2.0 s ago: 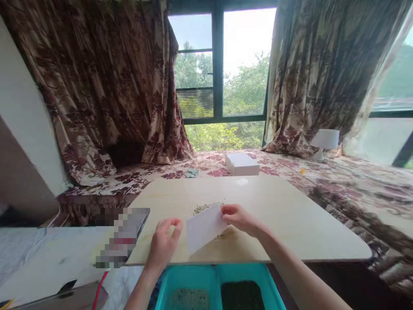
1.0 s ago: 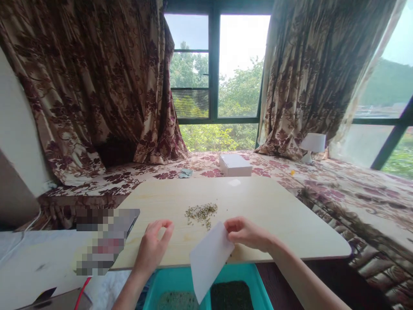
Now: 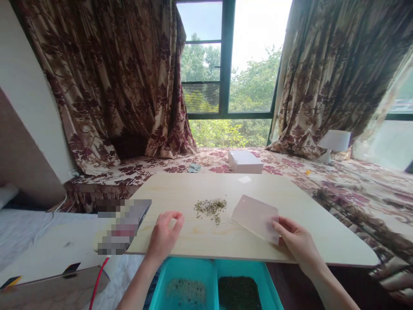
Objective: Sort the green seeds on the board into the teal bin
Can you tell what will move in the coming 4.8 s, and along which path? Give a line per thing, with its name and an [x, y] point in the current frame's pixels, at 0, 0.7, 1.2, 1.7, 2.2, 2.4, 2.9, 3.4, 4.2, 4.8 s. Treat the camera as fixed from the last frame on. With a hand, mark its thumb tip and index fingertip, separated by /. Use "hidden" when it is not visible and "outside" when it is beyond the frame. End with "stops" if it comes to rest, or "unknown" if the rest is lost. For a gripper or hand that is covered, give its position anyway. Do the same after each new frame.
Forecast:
translucent white plastic scraper: [256, 218] [231, 258] [250, 221] [234, 254] [243, 221] [237, 230] [243, 213] [247, 215] [247, 216] [250, 218]
right hand: [270, 220]/[267, 216] [250, 255]/[246, 250] [262, 222]/[261, 219] [251, 257]/[249, 249] [257, 225]/[255, 220] [252, 234]/[249, 227] [256, 213]/[254, 210] [264, 216]/[260, 212] [262, 216]/[258, 212] [267, 216]/[262, 212]

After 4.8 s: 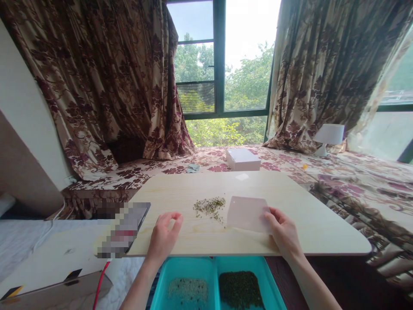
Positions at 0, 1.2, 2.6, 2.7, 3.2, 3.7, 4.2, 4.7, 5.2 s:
translucent white plastic scraper: [248, 214] [244, 213] [240, 212] [241, 210] [240, 210] [240, 230] [242, 208] stops
right hand: [264, 212]/[260, 208] [258, 211]/[255, 209] [255, 209]/[253, 209] [256, 208]/[254, 209] [255, 208]/[252, 208] [254, 215]/[251, 218] [255, 206]/[253, 206] stops

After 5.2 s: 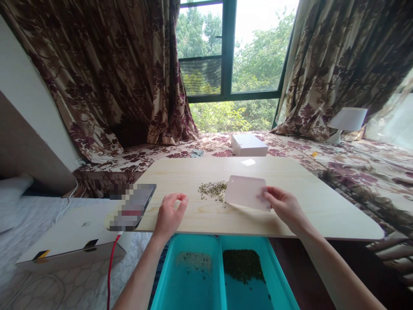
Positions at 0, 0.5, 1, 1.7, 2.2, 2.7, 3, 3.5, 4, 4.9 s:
translucent white plastic scraper: [247, 192] [250, 194] [246, 193] [244, 195] [237, 194] [197, 223] [219, 229] [255, 193] [246, 192] [240, 204]
left hand: [186, 197]/[187, 198] [186, 197]/[187, 198] [186, 198]/[186, 198] [185, 198]/[187, 198] [186, 197]/[186, 197] [174, 192]/[178, 193] [178, 193]/[180, 194] [187, 198]/[188, 198] stops
right hand: [263, 191]/[259, 190] [266, 194]/[262, 192] [262, 191]/[258, 191] [259, 194]/[256, 193] [252, 191]/[250, 191] [213, 202]/[209, 203] [237, 208]/[236, 209] [272, 197]/[269, 196] [260, 193]/[257, 192] [256, 203]/[253, 202]

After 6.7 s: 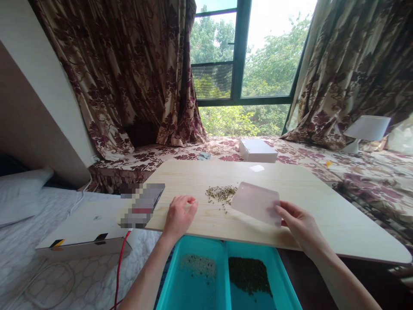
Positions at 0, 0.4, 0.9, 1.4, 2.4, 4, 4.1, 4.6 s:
translucent white plastic scraper: [257, 202] [255, 205] [260, 204] [261, 200] [259, 201] [266, 204] [262, 204] [259, 205]
right hand: [273, 204]/[269, 202] [270, 205]/[264, 202] [273, 204]/[268, 202] [275, 201]/[270, 197] [276, 201]/[272, 199] [281, 206]/[280, 205] [279, 206]/[278, 204] [276, 207]/[274, 205]

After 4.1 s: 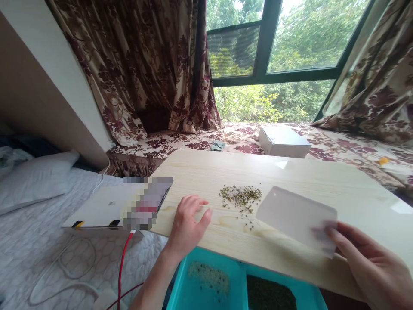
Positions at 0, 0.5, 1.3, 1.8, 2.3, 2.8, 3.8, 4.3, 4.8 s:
translucent white plastic scraper: [298, 219] [296, 223] [292, 223] [289, 219] [286, 216] [286, 215] [278, 216] [269, 212] [269, 214]
right hand: [328, 229]/[324, 223] [327, 234]/[320, 226] [323, 229]/[314, 223] [318, 224]/[310, 220] [314, 221]/[305, 217] [314, 219]/[304, 215] [306, 217]/[297, 217] [298, 212]/[289, 211] [294, 212]/[288, 212]

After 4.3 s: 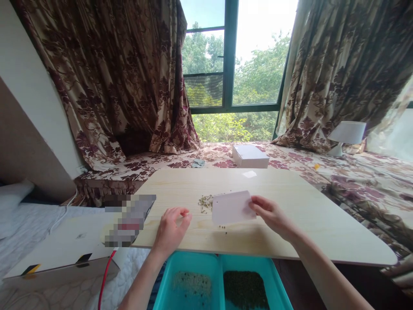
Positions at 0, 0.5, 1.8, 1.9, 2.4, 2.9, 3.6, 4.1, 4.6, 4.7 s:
translucent white plastic scraper: [233, 208] [233, 209] [251, 214] [246, 218] [239, 217] [248, 217] [228, 243] [233, 215] [243, 200] [243, 201]
right hand: [249, 202]/[246, 204] [248, 203]/[245, 205] [265, 217]/[264, 214] [261, 219]/[260, 217] [253, 218]/[254, 216] [260, 223]/[261, 221] [243, 246]/[244, 242] [255, 218]/[253, 216] [257, 201]/[255, 200] [256, 200]/[255, 200]

